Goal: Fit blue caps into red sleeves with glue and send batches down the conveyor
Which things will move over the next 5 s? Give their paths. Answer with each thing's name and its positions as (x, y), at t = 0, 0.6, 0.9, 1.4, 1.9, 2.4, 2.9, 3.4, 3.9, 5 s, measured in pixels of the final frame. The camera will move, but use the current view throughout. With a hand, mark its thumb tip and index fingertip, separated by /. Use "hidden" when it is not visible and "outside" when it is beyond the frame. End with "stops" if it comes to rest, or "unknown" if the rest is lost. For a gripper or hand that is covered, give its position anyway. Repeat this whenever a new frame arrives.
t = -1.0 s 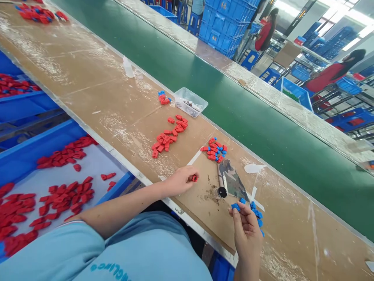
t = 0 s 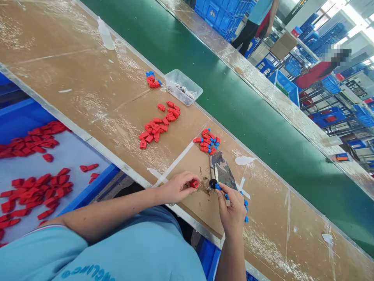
red plastic sleeve: (194, 183) (191, 185) (194, 183) (196, 188) (194, 189) (194, 196) (194, 202) hidden hidden (197, 154)
blue plastic cap: (217, 187) (217, 186) (219, 187) (206, 191) (200, 192) (199, 198) (197, 203) hidden hidden (201, 157)
left hand: (195, 189)/(200, 185) (195, 191)/(197, 188) (194, 189)/(199, 185) (194, 192)/(199, 190) (194, 193)/(199, 191) (196, 198)/(198, 198) (196, 207)/(190, 209) (196, 231)/(200, 235) unknown
right hand: (219, 190)/(217, 186) (218, 189)/(218, 185) (220, 189)/(221, 185) (208, 196)/(209, 190) (201, 196)/(201, 191) (199, 201)/(199, 198) (196, 207)/(197, 204) (196, 229)/(188, 200) (224, 223)/(217, 199) (227, 199)/(227, 193)

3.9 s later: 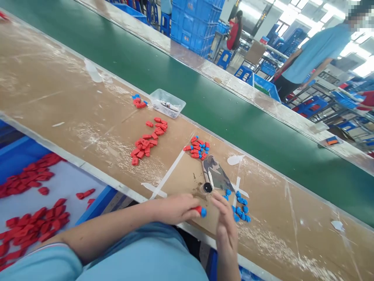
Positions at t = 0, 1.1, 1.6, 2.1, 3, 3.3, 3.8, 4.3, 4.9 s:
red plastic sleeve: hidden hidden (179, 179) (185, 187) (190, 192) (189, 192) (188, 195) (189, 201) (190, 218)
blue plastic cap: hidden (225, 200) (223, 198) (215, 192) (210, 188) (211, 190) (193, 196) (194, 202) (194, 221)
right hand: (219, 223)/(210, 200) (224, 200)/(225, 195) (220, 202)/(223, 196) (216, 198)/(215, 190) (212, 191)/(210, 185) (212, 194)/(213, 188) (196, 201)/(195, 195) (197, 206)/(193, 202) (194, 217)/(190, 211)

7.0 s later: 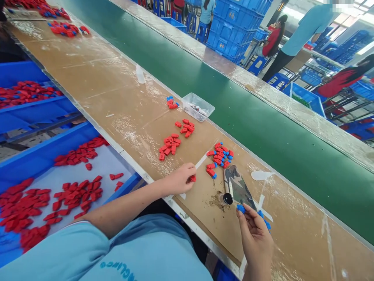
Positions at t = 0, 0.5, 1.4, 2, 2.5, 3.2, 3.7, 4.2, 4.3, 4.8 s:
red plastic sleeve: (193, 179) (202, 188) (208, 197) (208, 201) (206, 202) (207, 208) (207, 210) (204, 220) (204, 222) (206, 231)
blue plastic cap: (241, 208) (234, 202) (233, 202) (234, 203) (213, 205) (212, 210) (212, 214) (210, 225) (210, 226) (211, 233)
left hand: (191, 180)/(193, 182) (203, 193)/(206, 191) (208, 202)/(214, 198) (209, 209)/(210, 203) (207, 208)/(207, 204) (209, 210)/(212, 211) (209, 214)/(210, 215) (206, 226)/(206, 226) (206, 227)/(206, 227) (210, 238)/(205, 239)
right hand: (239, 213)/(242, 206) (236, 206)/(234, 199) (234, 205)/(234, 200) (235, 207)/(236, 203) (215, 210)/(214, 204) (213, 215)/(211, 210) (212, 219)/(212, 214) (211, 230)/(209, 222) (210, 231)/(208, 223) (213, 237)/(210, 231)

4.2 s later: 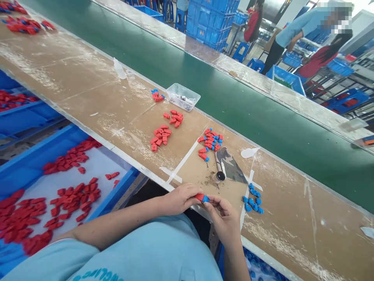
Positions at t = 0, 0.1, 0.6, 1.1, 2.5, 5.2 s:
red plastic sleeve: (200, 197) (199, 198) (202, 204) (198, 208) (207, 226) (207, 154)
blue plastic cap: (206, 199) (205, 200) (207, 206) (204, 204) hidden (208, 159)
left hand: (202, 200)/(202, 201) (201, 201)/(202, 202) (205, 208)/(203, 212) (203, 205)/(195, 213) (217, 219)/(202, 228) (169, 142)/(168, 140)
right hand: (206, 203)/(204, 197) (206, 204)/(204, 198) (208, 208)/(206, 204) (208, 207)/(205, 200) (214, 191)/(192, 194) (285, 236)/(258, 241)

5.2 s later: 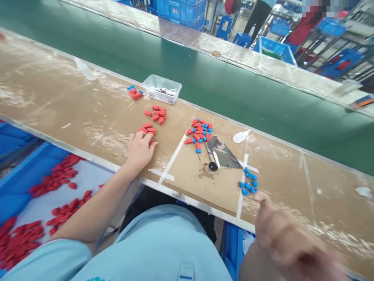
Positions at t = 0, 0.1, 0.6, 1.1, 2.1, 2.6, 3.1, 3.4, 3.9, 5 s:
red plastic sleeve: hidden hidden (159, 143) (192, 170) (192, 172) (193, 173) (195, 171) (195, 172) (196, 172) (196, 181)
blue plastic cap: hidden hidden (246, 192) (229, 182) (213, 165) (213, 166) (218, 165) (218, 166) (218, 169) (199, 180)
left hand: (154, 142)/(153, 139) (154, 142)/(154, 142) (161, 145)/(163, 141) (192, 174)/(197, 170) (194, 176)/(199, 173) (194, 176)/(199, 173) (196, 175)/(202, 171) (197, 176)/(202, 172) (198, 178)/(200, 174) (197, 183)/(201, 184)
right hand: (278, 220)/(253, 227) (279, 204)/(260, 210) (243, 192)/(244, 189) (231, 184)/(232, 181) (217, 168)/(215, 164) (216, 167)/(215, 165) (219, 167)/(222, 165) (219, 168)/(222, 165) (219, 171)/(221, 167) (201, 183)/(201, 182)

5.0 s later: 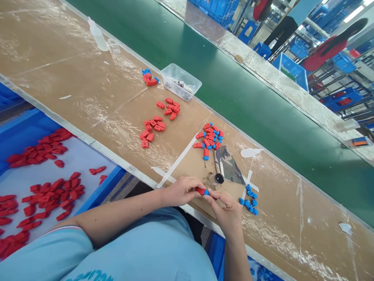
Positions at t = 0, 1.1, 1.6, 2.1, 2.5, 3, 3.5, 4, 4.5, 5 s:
red plastic sleeve: (201, 191) (206, 227) (197, 159) (197, 151) stops
blue plastic cap: (206, 192) hidden (202, 160) (203, 150) stops
red plastic sleeve: hidden hidden hidden hidden (163, 130) (183, 158) (194, 170) (199, 178) (199, 178) (197, 174)
blue plastic cap: hidden hidden hidden (239, 201) (238, 203) (238, 201) (233, 193) (228, 184) (222, 181) (225, 180)
left hand: (202, 193)/(204, 195) (206, 232)/(204, 233) (197, 163)/(194, 164) (166, 133)/(168, 130) (160, 132)/(163, 132) (182, 160)/(188, 162) (194, 172)/(202, 170) (198, 179)/(205, 179) stops
right hand: (206, 195)/(205, 193) (215, 218)/(195, 197) (241, 202)/(242, 199) (237, 201)/(237, 198) (235, 201)/(237, 197) (234, 202)/(238, 197) (231, 197)/(232, 189) (229, 189)/(227, 183) (225, 184)/(222, 178) (227, 184)/(227, 178)

